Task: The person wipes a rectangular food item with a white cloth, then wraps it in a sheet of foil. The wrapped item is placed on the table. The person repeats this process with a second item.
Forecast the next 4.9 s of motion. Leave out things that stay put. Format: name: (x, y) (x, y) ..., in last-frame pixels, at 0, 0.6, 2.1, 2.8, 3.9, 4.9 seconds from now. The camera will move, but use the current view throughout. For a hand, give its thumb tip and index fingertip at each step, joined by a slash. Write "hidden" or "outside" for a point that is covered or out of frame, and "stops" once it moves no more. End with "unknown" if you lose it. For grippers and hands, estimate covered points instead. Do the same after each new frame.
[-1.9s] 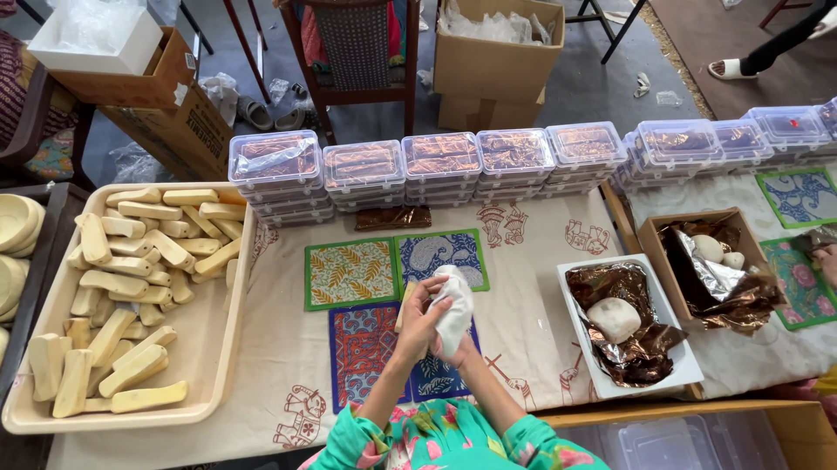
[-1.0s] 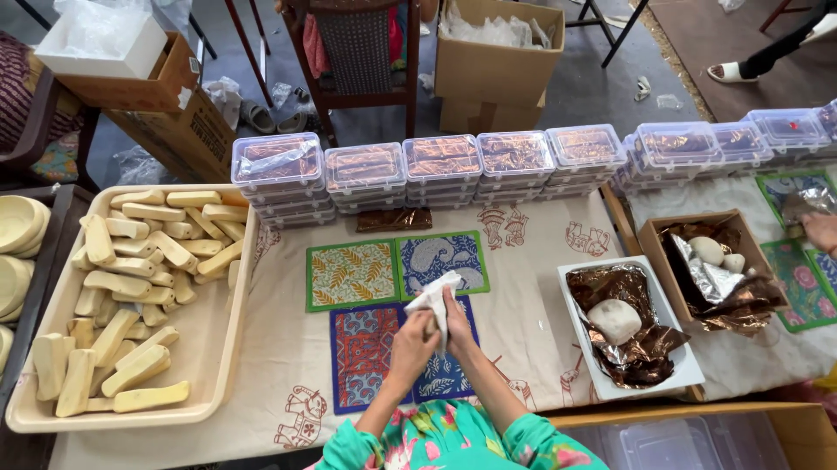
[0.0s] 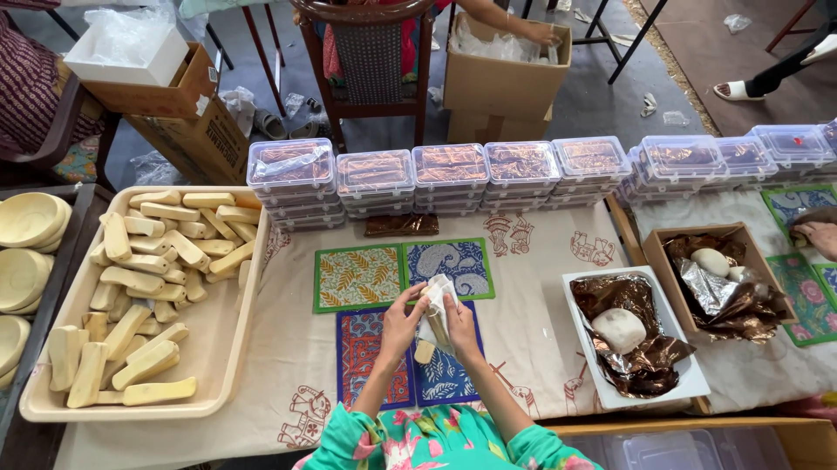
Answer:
white cloth: (439, 300) (457, 289) (434, 308) (454, 298) (480, 309) (430, 319)
pale yellow bar: (438, 326) (450, 306) (416, 291) (445, 313) (393, 315) (393, 315)
pale yellow bar: (425, 347) (425, 347) (425, 347) (425, 347) hidden (412, 306)
left hand: (426, 298)/(421, 282) (444, 334)/(439, 310) (434, 322)/(394, 272) (444, 340)/(418, 294) (431, 327)/(429, 307) (434, 334)/(394, 292)
right hand: (448, 295)/(433, 298) (465, 285)/(453, 282) (438, 303)/(428, 302) (457, 297)/(444, 295) (503, 300)/(482, 286) (436, 314)/(427, 305)

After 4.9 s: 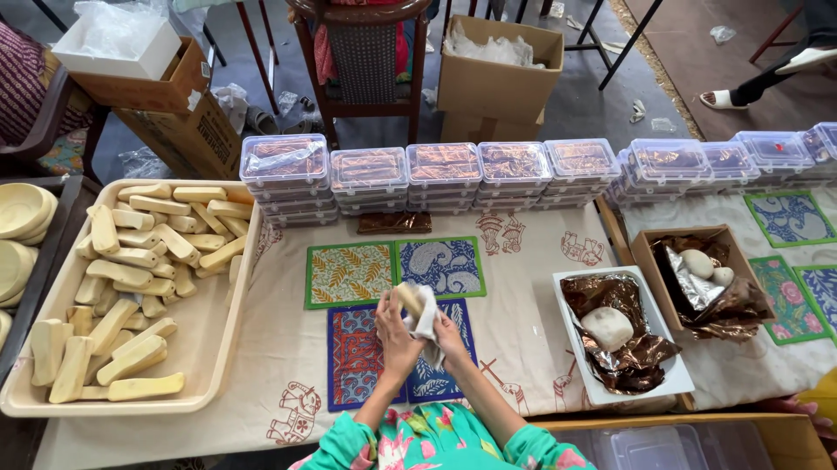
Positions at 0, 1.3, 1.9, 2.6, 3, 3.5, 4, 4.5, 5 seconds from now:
white cloth: (426, 317) (436, 318) (436, 296) (441, 308) (451, 290) (452, 293) (431, 312) (462, 307) (406, 308)
pale yellow bar: (409, 303) (417, 310) (437, 303) (422, 306) (421, 302) (449, 320) (418, 302) (422, 323) (421, 315)
left hand: (431, 332)/(392, 289) (442, 342)/(402, 290) (446, 337)/(446, 327) (418, 308)/(404, 282) (419, 307)/(403, 290) (446, 339)/(437, 312) (430, 326)/(397, 293) (421, 315)/(413, 302) (411, 313)/(408, 303)
right hand: (432, 312)/(423, 303) (438, 316)/(429, 313) (452, 292)/(438, 290) (446, 303)/(433, 304) (457, 292)/(445, 292) (462, 294)/(463, 287) (438, 313)/(431, 307) (476, 300)/(470, 296) (411, 332)/(410, 315)

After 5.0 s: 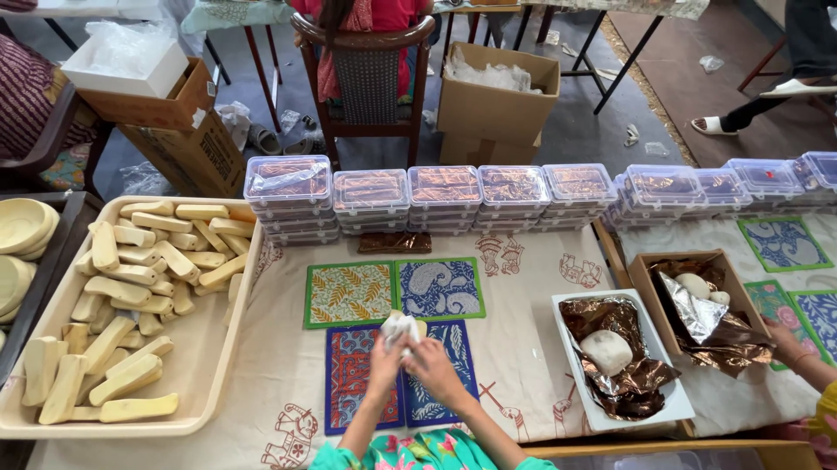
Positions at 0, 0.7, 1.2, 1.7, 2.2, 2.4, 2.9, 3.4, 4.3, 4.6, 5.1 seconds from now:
white cloth: (400, 330) (255, 349) (247, 357) (256, 359) stops
pale yellow bar: (385, 333) (385, 333) (385, 333) (388, 331) (381, 336) (383, 337) (402, 350) (405, 350) (404, 313) (405, 309) (399, 312)
pale yellow bar: (420, 332) (420, 332) (420, 332) (413, 342) (416, 339) (417, 341) (430, 353) (425, 355) (429, 310) (428, 308) (437, 303)
left hand: (405, 336)/(402, 325) (270, 353)/(264, 334) (246, 367)/(249, 361) (387, 344)/(380, 327) (383, 344)/(379, 323) (373, 344)/(375, 327) (393, 349)/(397, 336) (404, 352)/(397, 344) (396, 323)/(398, 311) (399, 316)/(400, 301) (391, 319)/(394, 307)
right hand: (405, 355)/(405, 338) (412, 361)/(414, 341) (414, 360)/(416, 338) (407, 371)/(409, 345) (398, 358)/(403, 332) (405, 366)/(408, 342) (434, 343)/(427, 330) (422, 343)/(423, 330) (441, 302)/(427, 299) (438, 298)/(426, 293) (442, 299)/(457, 280)

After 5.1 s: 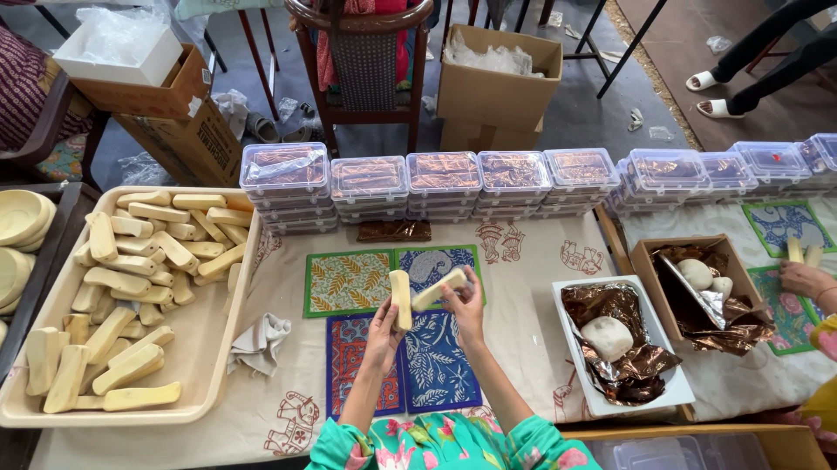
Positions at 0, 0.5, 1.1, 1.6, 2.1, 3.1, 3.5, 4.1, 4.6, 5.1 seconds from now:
pale yellow bar: (402, 299) (411, 304) (412, 316) (411, 330) (409, 331) (410, 329) (410, 329) stops
pale yellow bar: (439, 290) (423, 299) (416, 312) (412, 326) (409, 327) (410, 324) (411, 323) stops
left hand: (393, 306)/(397, 294) (413, 311)/(405, 294) (409, 327)/(390, 300) (403, 342)/(400, 316) (399, 341)/(400, 313) (400, 345)/(399, 308) (398, 340)/(400, 315) (406, 341)/(410, 316) stops
right hand: (445, 285)/(460, 266) (424, 311)/(428, 297) (420, 334)/(433, 304) (426, 334)/(418, 311) (422, 336)/(418, 312) (424, 338)/(422, 315) (424, 338)/(424, 317) (558, 279)/(569, 265) (583, 294)/(609, 289) (597, 298)/(616, 296)

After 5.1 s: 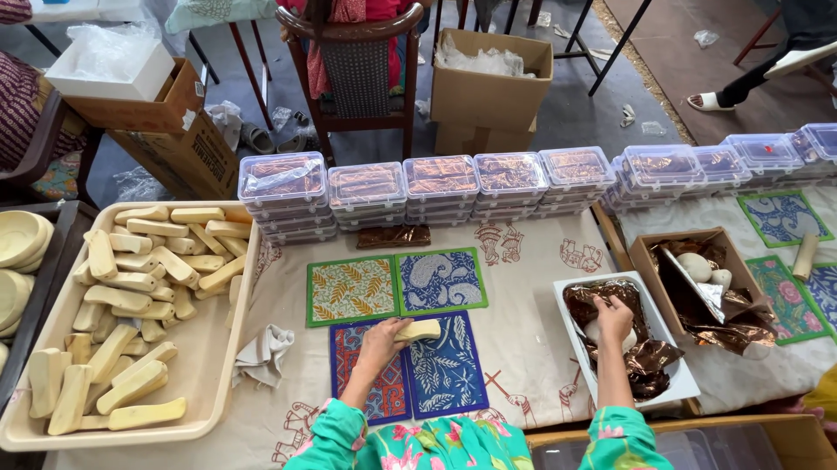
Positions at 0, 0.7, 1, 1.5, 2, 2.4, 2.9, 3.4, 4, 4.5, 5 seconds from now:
copper and silver foil sheet: (602, 302) (597, 299) (597, 301) (597, 293) (613, 291) (633, 252) (479, 280) (438, 295) (398, 292) (405, 266) (408, 276)
left hand: (407, 345)/(411, 319) (409, 343)/(412, 317) (409, 344)/(411, 318) (409, 344)/(412, 318) (408, 345)/(411, 318) (409, 344)/(411, 318) (443, 337)/(416, 290) (470, 348)/(434, 283) (381, 270)/(387, 271) (402, 294)/(403, 293) (394, 311)/(372, 301)
right hand: (595, 297)/(614, 295) (603, 295)/(608, 290) (617, 285)/(621, 281) (620, 270)/(624, 269) (640, 273)/(642, 268) (654, 226)/(659, 216) (492, 261)/(497, 250) (444, 269)/(444, 267) (440, 260)/(436, 260) (481, 246)/(460, 261) (442, 295)/(448, 271)

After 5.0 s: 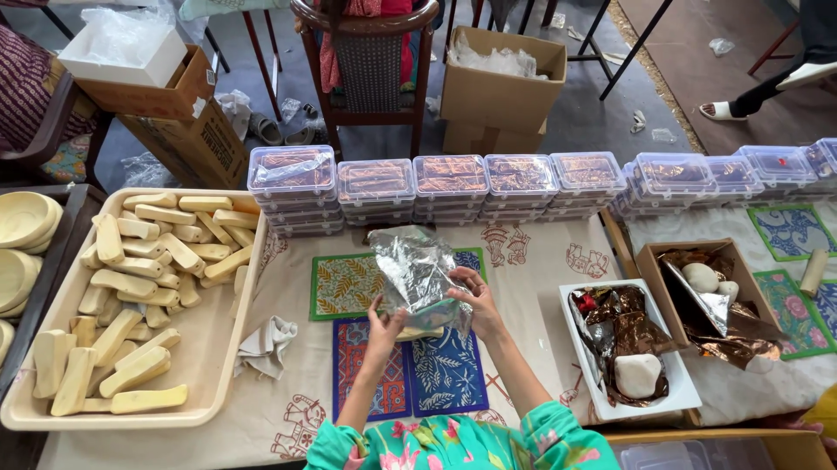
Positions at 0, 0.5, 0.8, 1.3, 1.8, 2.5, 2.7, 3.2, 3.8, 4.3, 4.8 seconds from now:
pale yellow bar: (418, 334) (431, 326) (435, 327) (441, 329) (448, 304) (428, 333) (432, 334) (433, 338) hidden hidden hidden
pale yellow bar: (418, 330) (431, 322) (435, 322) (441, 323) (452, 300) (431, 329) (433, 330) (434, 334) hidden hidden hidden
copper and silver foil sheet: (418, 273) (379, 300) (382, 306) (380, 300) (414, 309) (410, 312) (409, 318) (405, 323) (412, 333) (413, 330) (414, 325)
left hand: (400, 307)/(379, 296) (381, 307)/(344, 288) (381, 324)/(356, 302) (389, 334)/(393, 310) (431, 344)/(428, 314) (416, 340)/(420, 314) (422, 345)/(424, 320) (410, 357)/(393, 322) (404, 351)/(399, 328) (408, 352)/(398, 337) (416, 352)/(414, 344)
right hand: (450, 293)/(456, 269) (430, 326)/(440, 294) (423, 348)/(424, 301) (445, 340)/(444, 312) (449, 320)/(455, 297) (428, 343)/(433, 320) (429, 345)/(430, 320) (431, 350)/(433, 319) (429, 349)/(436, 317) (433, 344)/(437, 316) (427, 352)/(431, 317)

